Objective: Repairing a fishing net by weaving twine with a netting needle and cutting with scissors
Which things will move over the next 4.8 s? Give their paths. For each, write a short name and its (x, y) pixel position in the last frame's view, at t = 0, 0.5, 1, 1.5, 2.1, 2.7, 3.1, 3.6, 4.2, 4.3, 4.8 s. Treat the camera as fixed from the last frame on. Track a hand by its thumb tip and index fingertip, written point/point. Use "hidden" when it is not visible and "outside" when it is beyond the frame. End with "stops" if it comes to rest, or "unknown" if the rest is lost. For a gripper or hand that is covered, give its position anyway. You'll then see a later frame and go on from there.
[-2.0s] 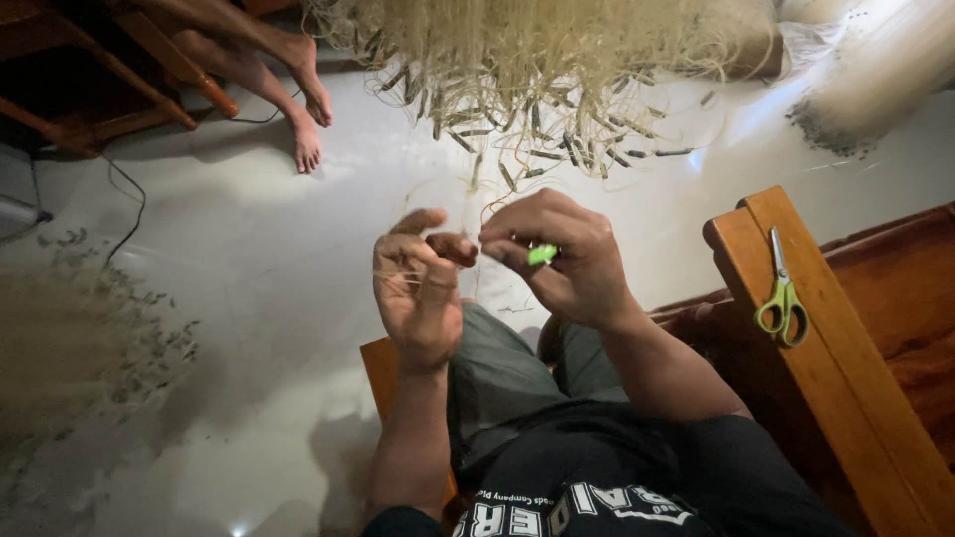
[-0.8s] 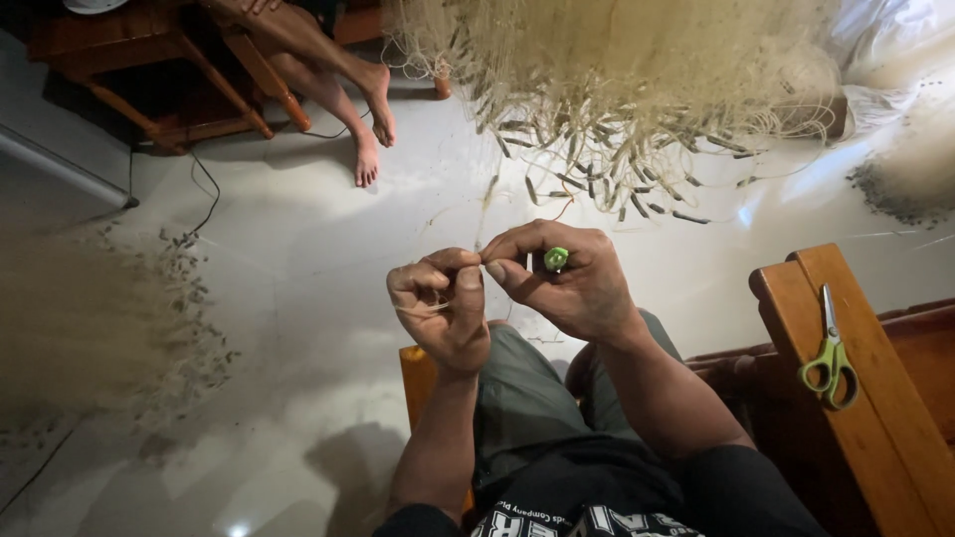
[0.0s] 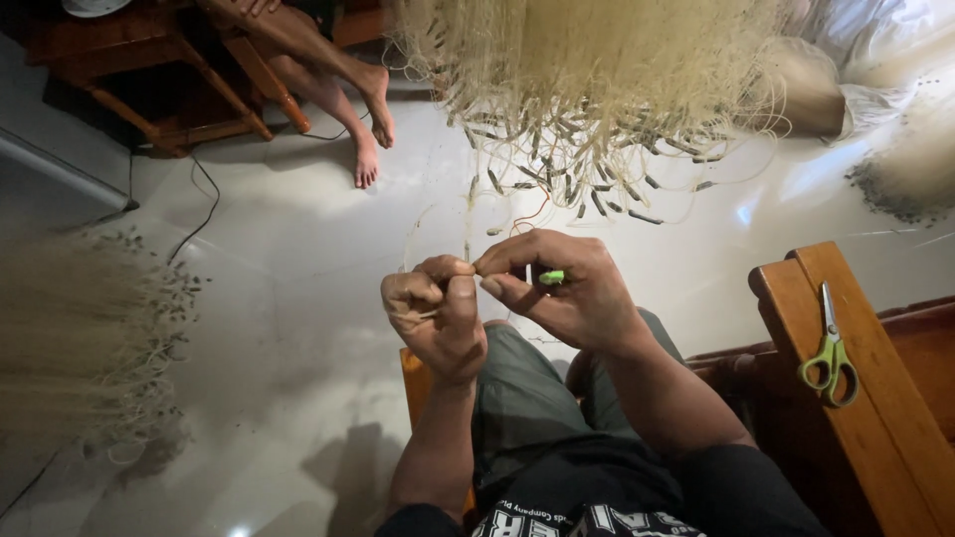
green netting needle: (552, 277) (514, 251) (452, 274) (479, 360) (520, 283) (758, 341) (564, 352) (530, 321) (607, 459) (633, 496) (523, 255)
fishing net cord with sinkers: (470, 265) (454, 264) (470, 270) (457, 263) (466, 266) (465, 261) (470, 267) (504, 286) (424, 268) (424, 269) (449, 292)
left hand: (463, 278)/(431, 303) (455, 274)/(416, 288) (480, 285)/(438, 286) (445, 262)/(411, 273) (464, 271)/(418, 293) (456, 253)/(419, 277) (462, 258)/(422, 283) (498, 274)/(452, 296) (432, 274)/(393, 287) (444, 278)/(396, 290) (401, 268)/(396, 304)
right hand: (485, 282)/(483, 264) (510, 250)/(503, 233) (474, 281)/(460, 256) (507, 367)/(492, 370) (534, 302)/(555, 227) (753, 369)/(720, 333) (548, 356)/(554, 375) (521, 329)/(531, 336) (592, 452)/(575, 465) (620, 484)/(587, 495) (531, 254)/(519, 223)

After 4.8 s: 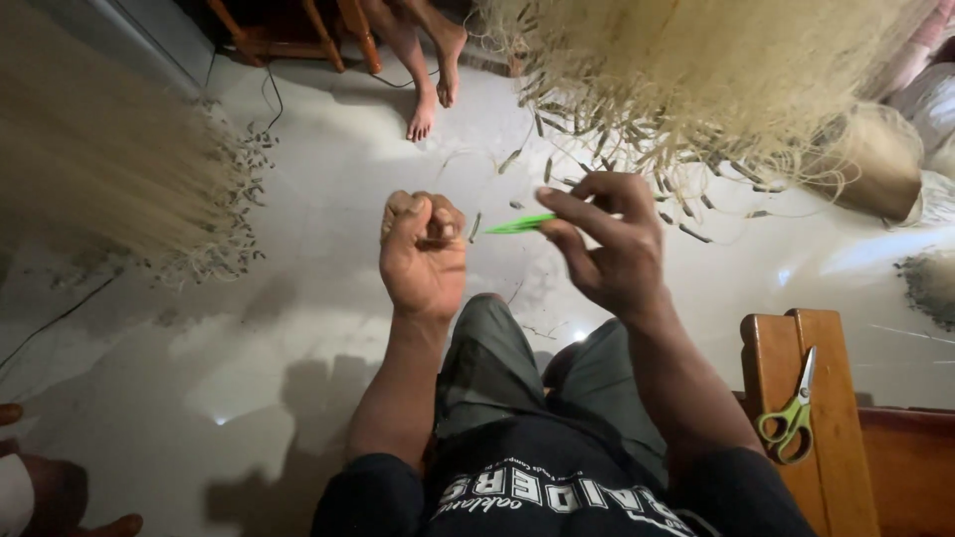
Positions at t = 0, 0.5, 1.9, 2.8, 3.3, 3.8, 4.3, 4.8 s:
green netting needle: (540, 221) (478, 246) (540, 352) (534, 212) (511, 258) (648, 283) (561, 350) (658, 319)
fishing net cord with sinkers: (463, 239) (486, 238) (444, 185) (462, 238) (491, 233) (453, 216) (452, 214) (444, 242)
left hand: (425, 202)/(411, 235) (483, 235)/(457, 245) (453, 173)/(404, 199) (432, 203)/(421, 233) (496, 209)/(486, 229) (429, 183)/(422, 195) (454, 178)/(410, 198) (398, 200)/(398, 196)
right hand: (547, 221)/(545, 190) (480, 262)/(494, 206) (538, 365)/(546, 368) (532, 220)/(539, 189) (504, 260)/(505, 231) (637, 304)/(629, 293) (542, 354)/(548, 367) (636, 321)/(634, 339)

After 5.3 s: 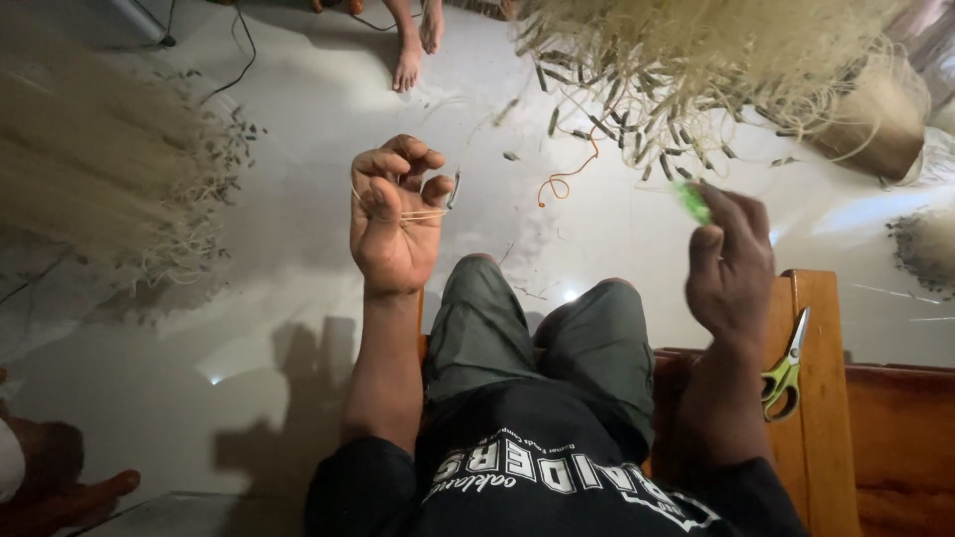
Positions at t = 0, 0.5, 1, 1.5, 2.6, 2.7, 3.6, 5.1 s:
green netting needle: (694, 204) (542, 161) (495, 242) (800, 258) (545, 148) (538, 137) (559, 208) hidden
fishing net cord with sinkers: (446, 209) (474, 217) (492, 215) (469, 161) (463, 188) (465, 194) (487, 201) (455, 191)
left hand: (386, 181)/(401, 169) (420, 210)/(442, 197) (466, 203)/(483, 194) (421, 142)/(439, 139) (424, 140)/(426, 173) (429, 146)/(431, 179) (474, 163)/(447, 182) (417, 176)/(419, 190)
right hand: (703, 226)/(698, 187) (539, 165)/(558, 138) (503, 265)/(496, 213) (724, 265)/(718, 279) (535, 156)/(537, 124) (522, 146)/(527, 121) (524, 252)/(507, 165) outside/(828, 35)

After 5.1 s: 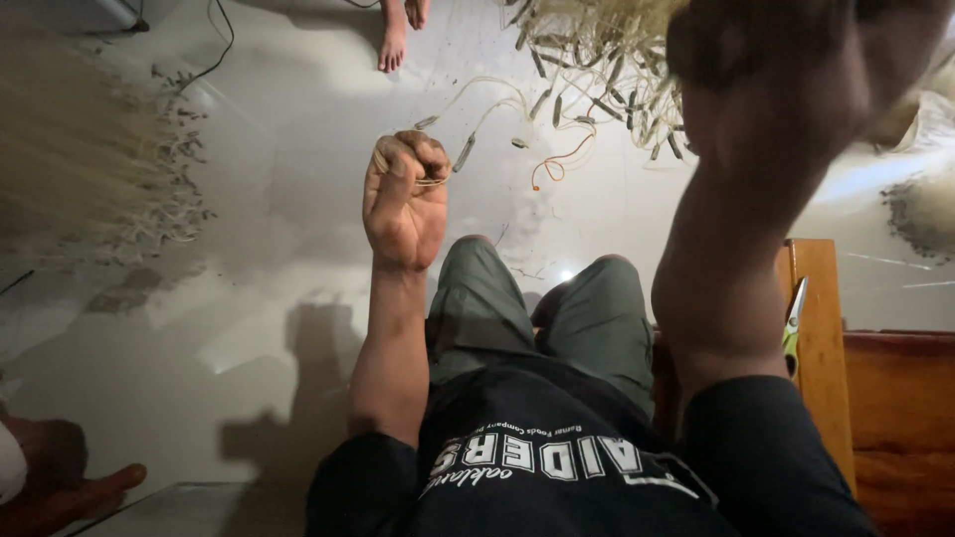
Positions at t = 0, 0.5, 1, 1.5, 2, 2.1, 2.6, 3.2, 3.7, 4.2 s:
green netting needle: hidden hidden hidden (556, 218) (532, 150) (535, 150) (512, 163) (590, 352) (510, 336) (802, 433)
fishing net cord with sinkers: (448, 176) (465, 188) (455, 180) (448, 153) (475, 193) (475, 194) (485, 200) (488, 169) (477, 172) (467, 161)
left hand: (407, 161)/(410, 176) (427, 179)/(431, 197) (416, 170)/(410, 179) (375, 140)/(396, 151) (351, 169)/(422, 191) (348, 167)/(422, 190) (353, 162)/(434, 194) (379, 155)/(455, 174) (461, 177)/(438, 171) (460, 162)/(420, 162)

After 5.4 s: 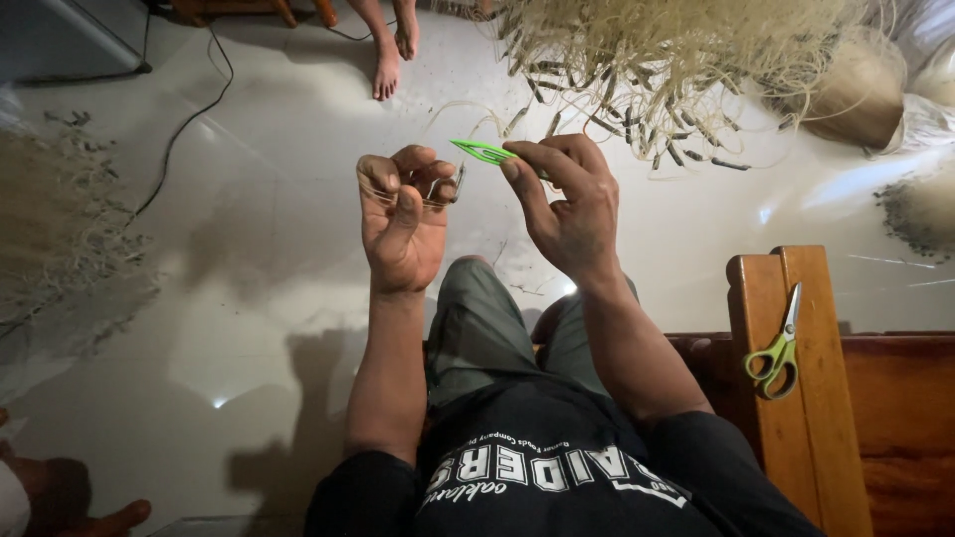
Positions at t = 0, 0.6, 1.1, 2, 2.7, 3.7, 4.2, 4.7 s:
green netting needle: (504, 158) (524, 163) (623, 247) (535, 174) (702, 246) (471, 315) (520, 297) (596, 301)
fishing net cord with sinkers: (452, 197) (475, 165) (431, 153) (476, 195) (450, 172) (471, 198) (450, 174) (417, 170)
left hand: (411, 189)/(391, 188) (465, 174)/(437, 175) (436, 152)/(379, 165) (402, 182)/(430, 188) (422, 168)/(400, 173) (449, 206)/(420, 210) (450, 173)/(402, 189) (438, 167)/(383, 181)
right hand: (508, 158)/(509, 142) (500, 158)/(510, 115) (604, 260)/(606, 239) (547, 177)/(549, 158) (671, 245)/(661, 220) (462, 321)/(476, 328) (511, 310)/(520, 320) (592, 303)/(589, 307)

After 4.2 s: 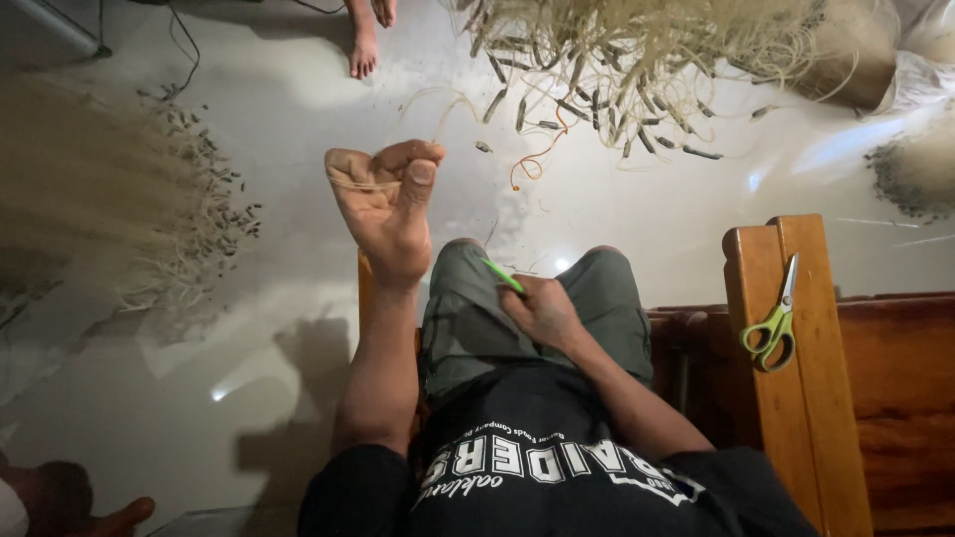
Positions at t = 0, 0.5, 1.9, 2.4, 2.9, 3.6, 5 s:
green netting needle: (512, 282) (589, 284) (548, 159) (571, 233) (583, 273) (628, 384) (488, 189)
fishing net cord with sinkers: (430, 161) (393, 160) (480, 135) (449, 119) (450, 130) (422, 144) (466, 150)
left hand: (429, 161)/(379, 180) (416, 156)/(357, 173) (487, 121)/(453, 154) (450, 106)/(409, 127) (474, 109)/(408, 137) (459, 117)/(400, 139) (478, 121)/(446, 166)
right hand: (503, 296)/(512, 305) (585, 287)/(582, 291) (513, 156)/(511, 105) outside (566, 288)/(566, 306) (610, 341)/(612, 314) (498, 163)/(487, 136)

